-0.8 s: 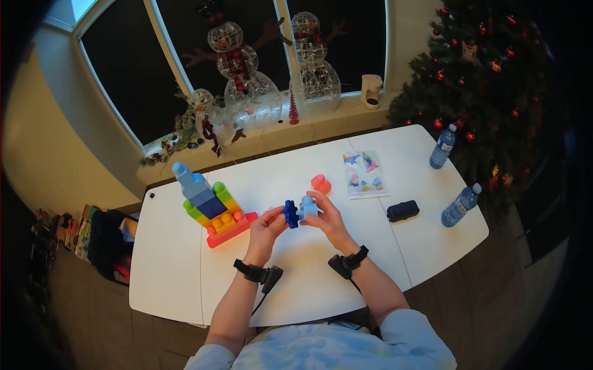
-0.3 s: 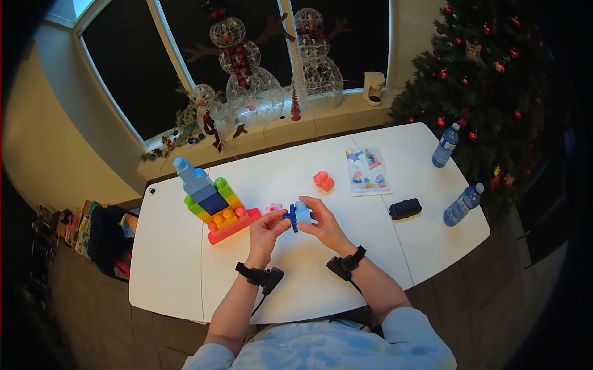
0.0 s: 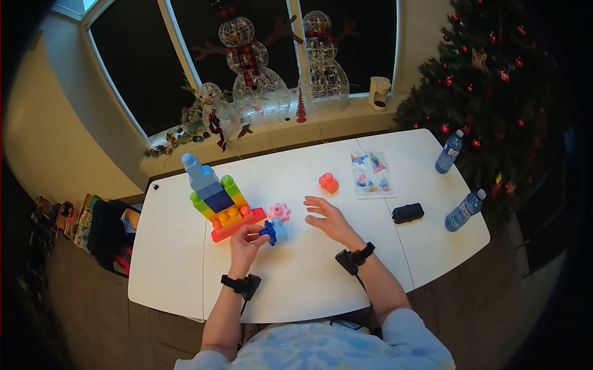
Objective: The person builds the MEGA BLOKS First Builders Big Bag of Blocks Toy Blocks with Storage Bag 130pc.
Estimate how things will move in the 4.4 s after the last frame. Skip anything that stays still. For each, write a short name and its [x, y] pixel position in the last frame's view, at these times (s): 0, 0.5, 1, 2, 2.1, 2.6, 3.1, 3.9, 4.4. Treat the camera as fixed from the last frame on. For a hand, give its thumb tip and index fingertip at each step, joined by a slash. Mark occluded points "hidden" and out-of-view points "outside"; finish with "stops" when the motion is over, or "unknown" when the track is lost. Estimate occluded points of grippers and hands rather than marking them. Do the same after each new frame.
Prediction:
dark blue gear piece: [269, 232] [251, 237] [245, 237] hidden hidden hidden hidden [247, 243] [242, 253]
small light blue block: [280, 230] [257, 240] hidden hidden hidden hidden hidden [254, 238] [250, 247]
pink gear piece: [279, 213] [279, 213] [284, 211] [276, 201] [276, 202] [274, 207] [273, 207] [295, 223] [294, 224]
small coral red block: [328, 182] [327, 180] [327, 182] [288, 189] [287, 189] [284, 194] [281, 198] [297, 213] [294, 215]
left hand: [268, 234]/[263, 227] [250, 237]/[244, 227] [285, 212]/[280, 206] [273, 207]/[267, 194] [272, 208]/[267, 196] [271, 213]/[265, 201] [273, 214]/[266, 203] [244, 250]/[239, 239] [247, 264]/[250, 232]
right hand: [304, 218]/[305, 197] [324, 185]/[329, 169] [326, 184]/[329, 174] [286, 193]/[290, 183] [283, 194]/[289, 186] [280, 198]/[287, 191] [275, 204]/[280, 192] [301, 219]/[295, 207] [298, 221]/[293, 209]

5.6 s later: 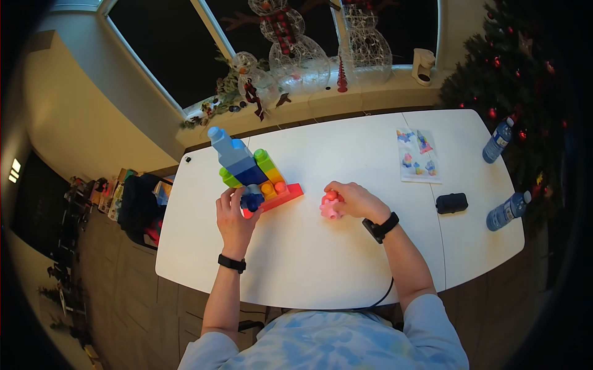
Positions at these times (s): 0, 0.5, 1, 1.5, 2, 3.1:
pink gear piece: [331, 208] [325, 203] [279, 190] [282, 192] [284, 191] [281, 187]
small coral red block: [332, 197] [323, 193] [273, 181] [274, 183] [276, 184] [274, 179]
left hand: [258, 208]/[243, 187] [260, 212]/[243, 187] [259, 213]/[240, 188] [257, 216]/[239, 189] [258, 215]/[239, 188] [239, 231]/[237, 236]
right hand: [337, 202]/[330, 190] [328, 200]/[322, 186] [268, 189]/[266, 173] [271, 188]/[264, 176] [269, 188]/[262, 176] [401, 206]/[412, 220]

